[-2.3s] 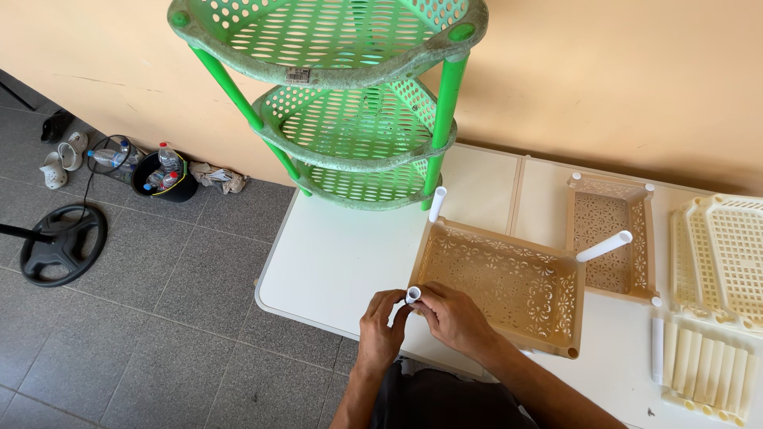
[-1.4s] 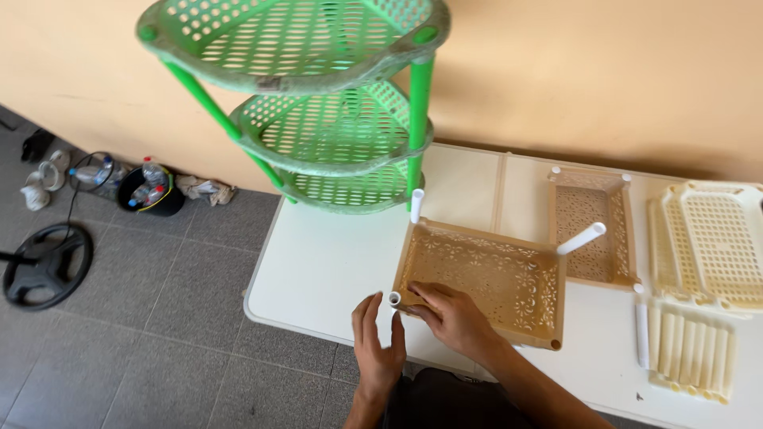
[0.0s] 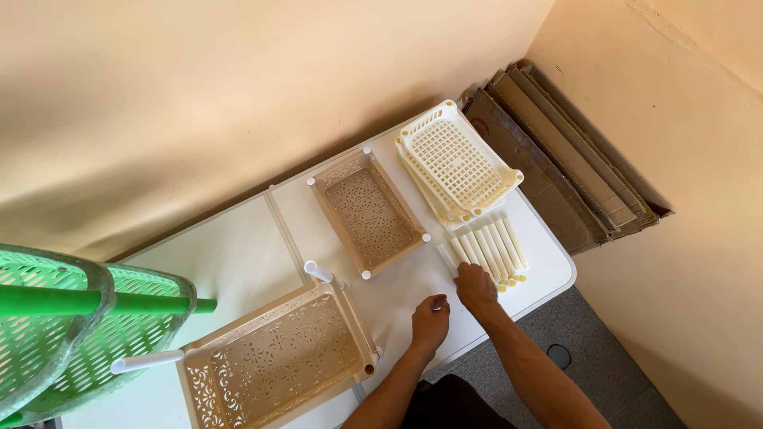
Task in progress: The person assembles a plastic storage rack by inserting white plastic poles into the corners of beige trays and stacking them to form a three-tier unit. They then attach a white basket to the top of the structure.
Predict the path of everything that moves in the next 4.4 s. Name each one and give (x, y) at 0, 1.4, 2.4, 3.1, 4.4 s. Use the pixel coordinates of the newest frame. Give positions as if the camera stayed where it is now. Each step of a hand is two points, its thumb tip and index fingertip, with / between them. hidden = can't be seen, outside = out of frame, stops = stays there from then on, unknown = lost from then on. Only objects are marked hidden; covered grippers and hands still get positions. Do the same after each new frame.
white plastic pole: (448, 259) (391, 378) (385, 388) (393, 368) (375, 379)
left hand: (445, 304)/(444, 299) (389, 384)/(386, 367) (388, 400)/(377, 376) (397, 376)/(392, 362) (450, 194)/(447, 185)
right hand: (454, 280)/(464, 279) (396, 382)/(393, 365) (393, 384)/(386, 365) (403, 385)/(394, 379) (414, 295)/(411, 292)

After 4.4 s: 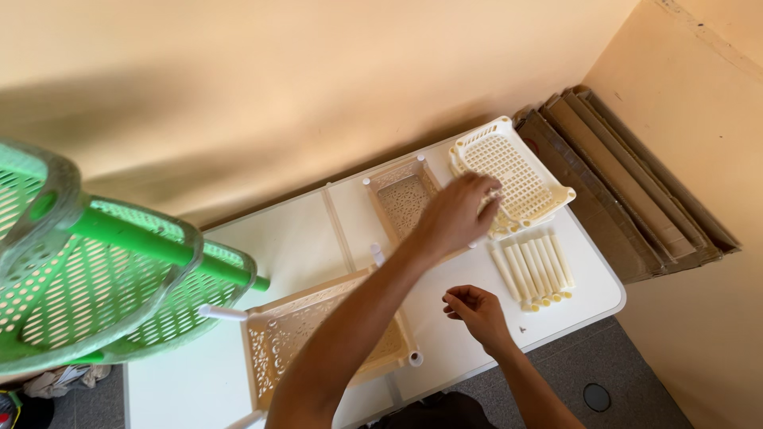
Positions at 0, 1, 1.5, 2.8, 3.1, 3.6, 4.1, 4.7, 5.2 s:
beige tray with white corner caps: (405, 203) (421, 225) (420, 170) (299, 340) (308, 347) (314, 341) (312, 342) (308, 348) (321, 341)
left hand: (499, 200)/(496, 192) (400, 194)/(394, 184) (373, 116)/(370, 108) (156, 407)/(159, 372) (182, 404)/(185, 371) (194, 390)/(195, 362) (192, 391)/(194, 362) (190, 398)/(191, 367) (202, 398)/(218, 376)
right hand: (450, 298)/(447, 295) (443, 270)/(439, 272) (471, 231)/(469, 229) (421, 270)/(411, 254) (423, 282)/(418, 266) (425, 283)/(419, 268) (425, 289)/(418, 274) (422, 289)/(415, 273) (428, 284)/(422, 269)

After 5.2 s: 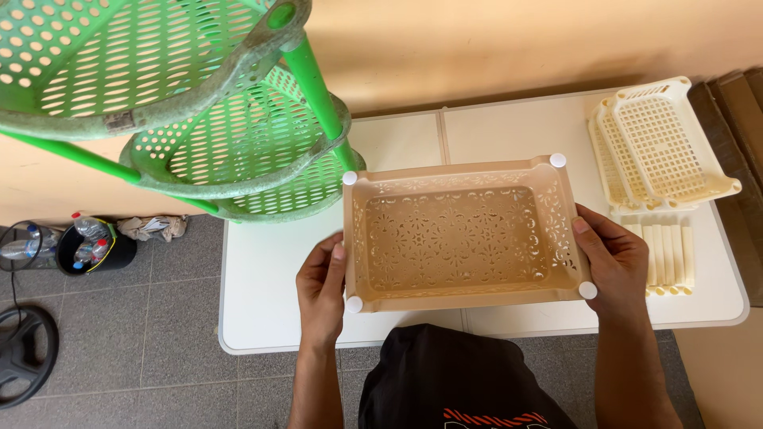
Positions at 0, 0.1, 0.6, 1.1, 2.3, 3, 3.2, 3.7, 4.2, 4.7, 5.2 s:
left hand: (338, 251)/(349, 240) (336, 261)/(356, 267) (345, 281)/(368, 273) (352, 285)/(364, 277) (362, 196)/(361, 173) (369, 199)/(356, 166) (365, 193)/(355, 165) (368, 196)/(354, 165) (370, 198)/(355, 168) (365, 197)/(355, 169) (361, 194)/(355, 169)
right hand: (580, 221)/(573, 206) (579, 222)/(572, 206) (594, 258)/(576, 231) (582, 261)/(572, 231) (540, 189)/(546, 157) (538, 198)/(557, 154) (540, 197)/(557, 154) (535, 199)/(558, 152) stops

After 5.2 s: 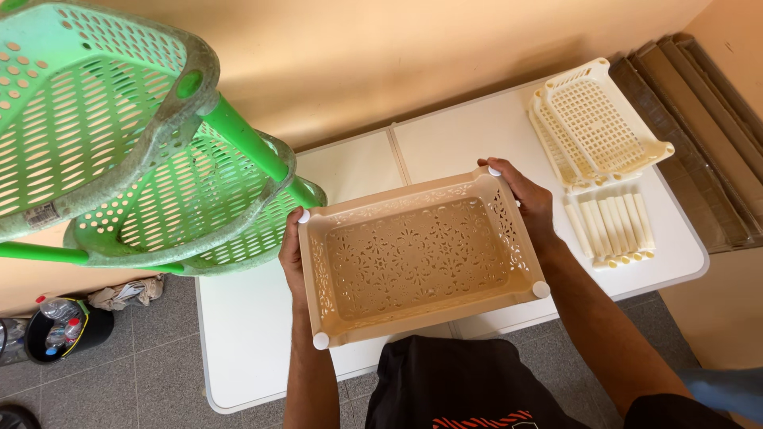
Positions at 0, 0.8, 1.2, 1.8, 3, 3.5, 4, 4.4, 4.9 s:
beige tray with white corner caps: (416, 256) (419, 260) (411, 250) (415, 255) (422, 236) (416, 110) (412, 114) (435, 105) (444, 110)
beige two-tier rack base: hidden hidden hidden hidden (422, 311) (431, 241) (431, 244) (439, 243) (452, 245)
white plastic pole: hidden hidden hidden hidden (337, 314) (317, 184) (317, 177) (334, 162) (352, 155)
white plastic pole: hidden hidden hidden hidden (515, 283) (532, 143) (524, 141) (467, 168) (409, 186)
left hand: (313, 230)/(302, 208) (326, 235)/(306, 209) (285, 284)/(297, 270) (310, 342)/(339, 311) (350, 322)/(351, 311) (336, 250)/(339, 233) (334, 241)/(337, 226) (344, 198)/(360, 194) (361, 188)/(379, 189)
right hand: (477, 203)/(491, 161) (485, 205)/(499, 168) (551, 217)/(521, 211) (542, 287)/(512, 293) (501, 298)/(498, 289) (530, 220)/(523, 203) (528, 226)/(525, 204) (468, 276)/(468, 249) (414, 314)/(424, 266)

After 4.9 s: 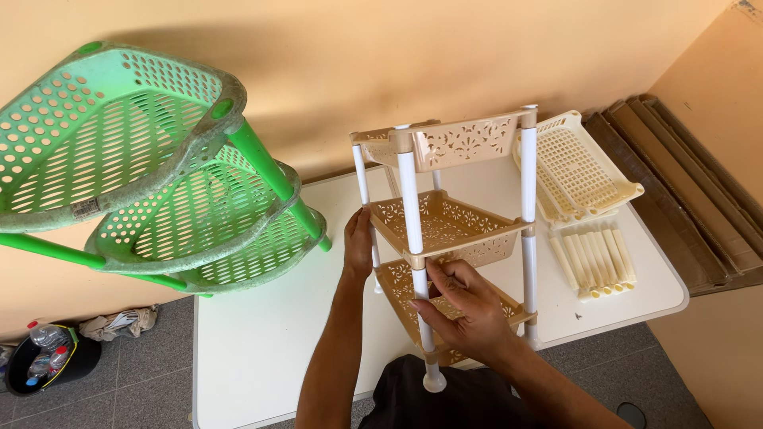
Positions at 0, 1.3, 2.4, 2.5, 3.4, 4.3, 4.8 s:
beige tray with white corner caps: (441, 141) (428, 116) (425, 108) (423, 105) (414, 109) (391, 125) (389, 129)
beige two-tier rack base: (447, 256) (430, 217) (429, 214) (427, 211) (416, 188) (400, 194) (397, 197)
white plastic pole: (361, 174) (347, 177) (431, 170) (422, 166) (347, 185) (331, 192) (330, 195)
white plastic pole: (410, 203) (515, 151) (503, 126) (505, 126) (500, 149) (467, 162) (463, 164)
left hand: (365, 208)/(380, 210) (361, 230)/(356, 213) (444, 276)/(416, 225) (436, 269)/(408, 220) (362, 213)/(351, 203) (344, 206)/(337, 208) (344, 209)/(336, 211)
right hand: (414, 306)/(424, 262) (505, 214)/(508, 194) (498, 182)/(498, 167) (498, 182)/(499, 170) (478, 185)/(488, 172) (454, 194)/(462, 184) (452, 196)/(460, 185)

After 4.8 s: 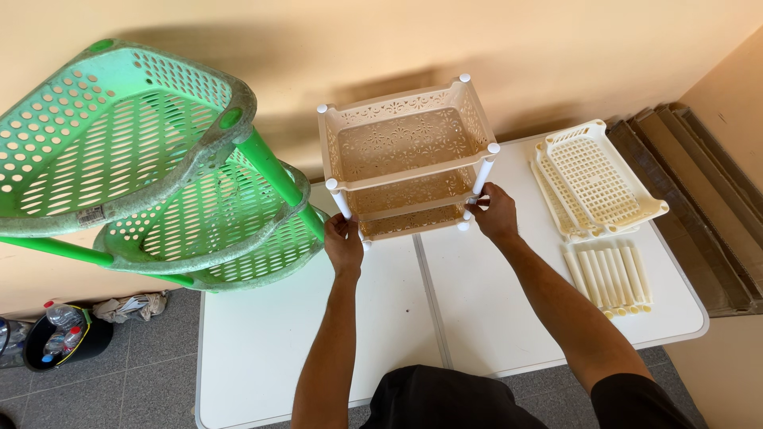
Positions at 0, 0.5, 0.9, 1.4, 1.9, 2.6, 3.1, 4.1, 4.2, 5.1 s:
cream-white lattice basket: (598, 178) (598, 178) (598, 178) (598, 178) (598, 178) (587, 180) (585, 191) (444, 288) (434, 290) (445, 327)
left hand: (354, 216)/(346, 217) (387, 297)/(384, 293) (448, 374)/(453, 369) (465, 339)/(469, 336) (539, 242)/(540, 242) (569, 212)/(565, 206) (554, 221)/(549, 212) (412, 323)/(409, 304) (399, 328)/(397, 309) (347, 314)/(370, 308)
right hand: (467, 206)/(475, 195) (467, 284)/(471, 278) (470, 317)/(472, 311) (493, 305)/(495, 300) (607, 234)/(611, 231) (626, 200)/(628, 197) (622, 221)/(622, 218) (507, 319)/(503, 308) (494, 321)/(491, 310) (486, 272)/(476, 265)

